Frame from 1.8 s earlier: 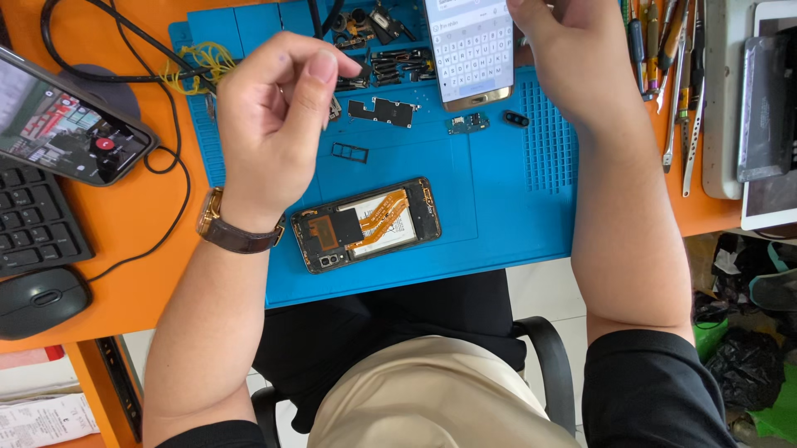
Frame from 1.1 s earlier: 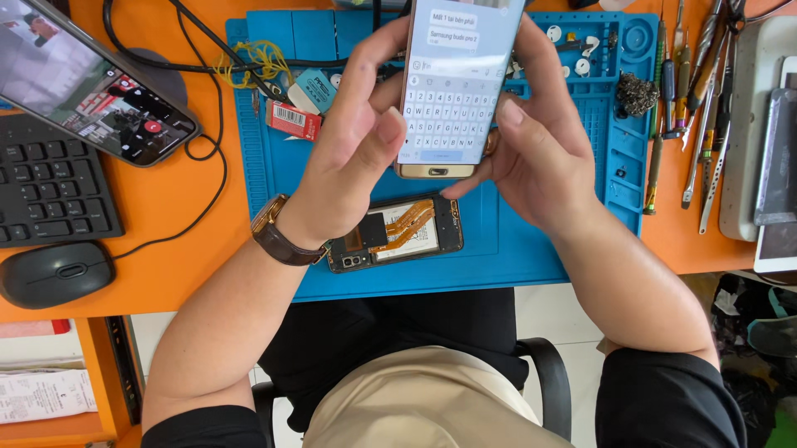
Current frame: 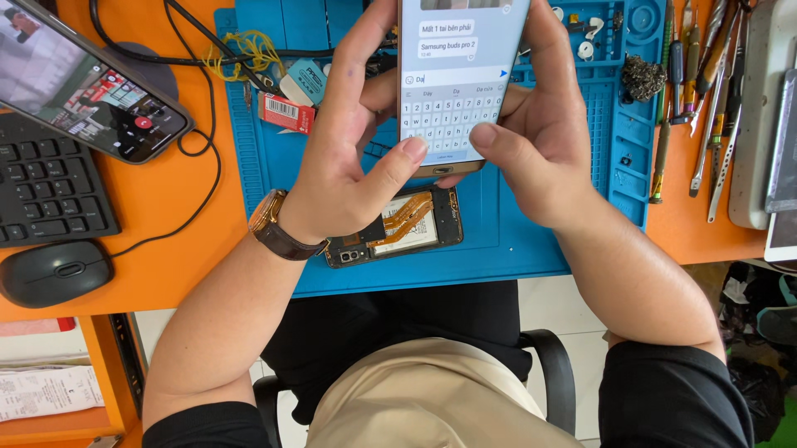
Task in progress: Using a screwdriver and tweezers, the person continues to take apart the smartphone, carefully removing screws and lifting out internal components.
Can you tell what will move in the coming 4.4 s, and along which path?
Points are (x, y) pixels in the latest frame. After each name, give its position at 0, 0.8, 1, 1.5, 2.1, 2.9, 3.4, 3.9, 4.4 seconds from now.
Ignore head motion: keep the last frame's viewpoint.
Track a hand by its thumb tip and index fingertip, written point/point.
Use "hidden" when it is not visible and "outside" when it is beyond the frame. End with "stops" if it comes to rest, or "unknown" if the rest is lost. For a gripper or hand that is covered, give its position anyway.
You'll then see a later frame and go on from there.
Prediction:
left hand: (424, 147)/(388, 20) (435, 144)/(386, 22) (433, 138)/(389, 19) (426, 136)/(380, 19) (412, 137)/(378, 22) (427, 146)/(387, 23) (426, 149)/(388, 28) (416, 156)/(389, 29) (418, 151)/(382, 28)
right hand: (480, 135)/(534, 10) (502, 122)/(528, 14) (491, 126)/(522, 10) (459, 165)/(523, 12) (469, 162)/(521, 14) (463, 148)/(525, 14) (470, 152)/(546, 11) (487, 145)/(542, 12) (446, 173)/(541, 12)

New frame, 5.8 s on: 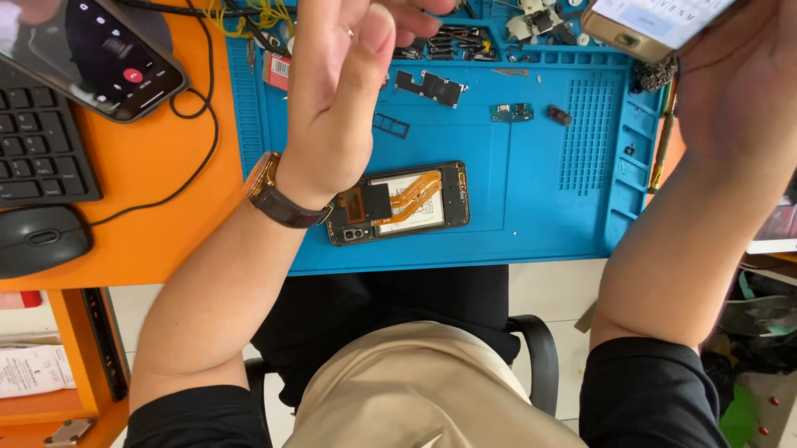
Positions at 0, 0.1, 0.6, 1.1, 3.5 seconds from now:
gold smartphone: (654, 17) (627, 23) (523, 35) (557, 47) (526, 60)
left hand: (379, 43)/outside (371, 36)/outside (367, 43)/(397, 2) (416, 59)/(451, 21) (356, 8)/(423, 60)
right hand: outside outside (590, 13)/(577, 6) (618, 3)/outside (633, 107)/(661, 67)

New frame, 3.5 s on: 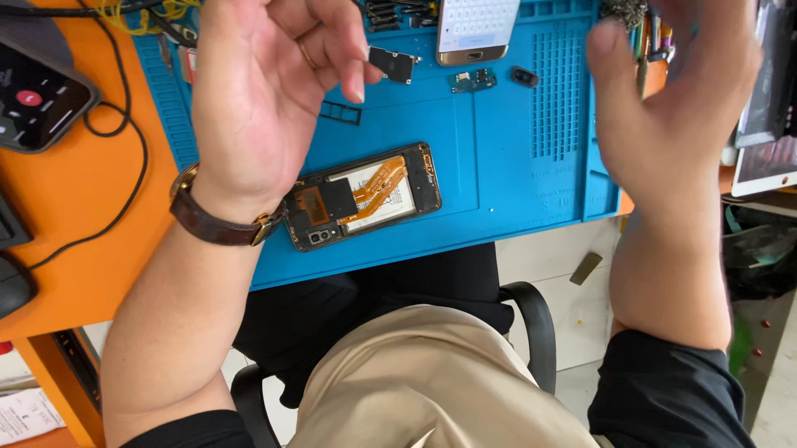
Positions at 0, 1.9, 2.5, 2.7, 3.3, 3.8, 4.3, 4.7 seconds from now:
left hand: outside/(347, 45) (277, 260)/(260, 228) (275, 259)/(261, 229) (276, 260)/(260, 228) (275, 258)/(260, 228) (266, 263)/(258, 237) (270, 271)/(261, 248) (271, 271)/(262, 249)

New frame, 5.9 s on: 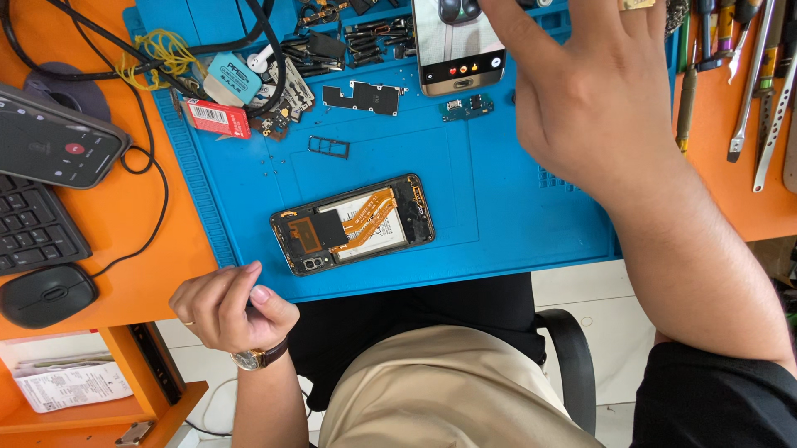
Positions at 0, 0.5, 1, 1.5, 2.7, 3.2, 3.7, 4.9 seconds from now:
yellow-green precision screwdriver: hidden hidden hidden hidden (375, 148) (294, 197) (316, 275) (386, 241)
left hand: (253, 296)/(254, 272) (254, 294)/(255, 272) (252, 295)/(253, 271) (253, 289)/(249, 251) (269, 266)/(242, 243) (247, 282)/(239, 251) (288, 286)/(275, 277) (210, 173)/(53, 156)
right hand: (535, 44)/outside (549, 43)/(510, 32) (547, 42)/(511, 33) outside (342, 158)/(368, 139) (275, 217)/(298, 180) (287, 299)/(332, 251) (370, 254)/(385, 224)

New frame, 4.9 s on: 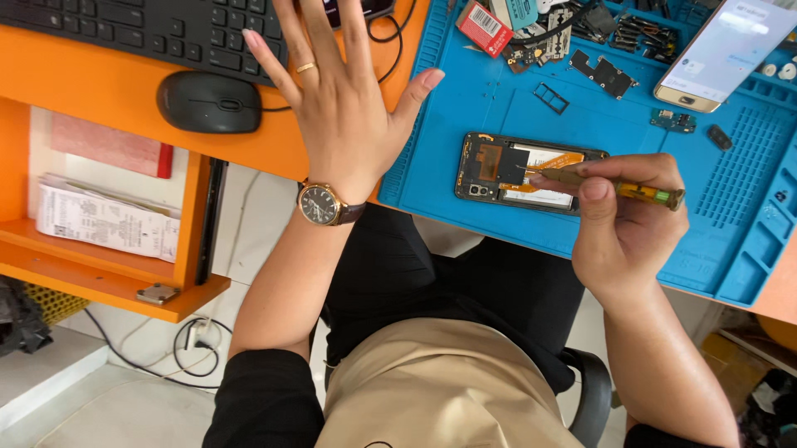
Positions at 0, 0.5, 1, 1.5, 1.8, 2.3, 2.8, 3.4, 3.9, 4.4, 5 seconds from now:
yellow-green precision screwdriver: (604, 187) (646, 202) (643, 209) (642, 210) (635, 213) (635, 215) (633, 215) stops
left hand: (447, 74)/outside (461, 120)/(422, 44) (443, 87)/(360, 2) (451, 89)/(372, 3) (462, 104)/(401, 10) (371, 5)/outside outside outside outside (390, 58)/outside (411, 65)/outside
right hand: (599, 188)/(593, 177) (639, 206)/(622, 193) (630, 207)/(628, 199) (633, 213)/(635, 202) (626, 214)/(623, 205) (624, 216)/(624, 208) (621, 214)/(621, 206) stops

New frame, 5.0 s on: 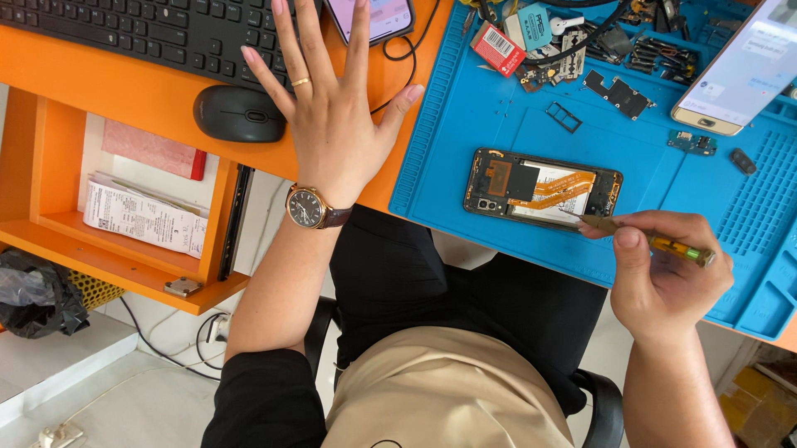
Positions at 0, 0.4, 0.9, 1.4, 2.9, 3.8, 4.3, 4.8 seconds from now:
yellow-green precision screwdriver: (640, 236) (638, 235) (633, 237) (633, 237) (635, 208) hidden hidden (611, 166)
left hand: (427, 82)/(365, 3) (419, 90)/(345, 12) (437, 65)/outside (412, 68)/outside (508, 209)/(506, 170) (522, 203)/(523, 164) (510, 209)/(513, 172) (508, 209)/(509, 180)
right hand: (626, 234)/(630, 226) (624, 232)/(626, 226) (619, 233)/(622, 227) (621, 232)/(622, 228) (607, 207)/(617, 198) (592, 186)/(631, 131) (617, 189)/(665, 194) (584, 161)/(584, 151)

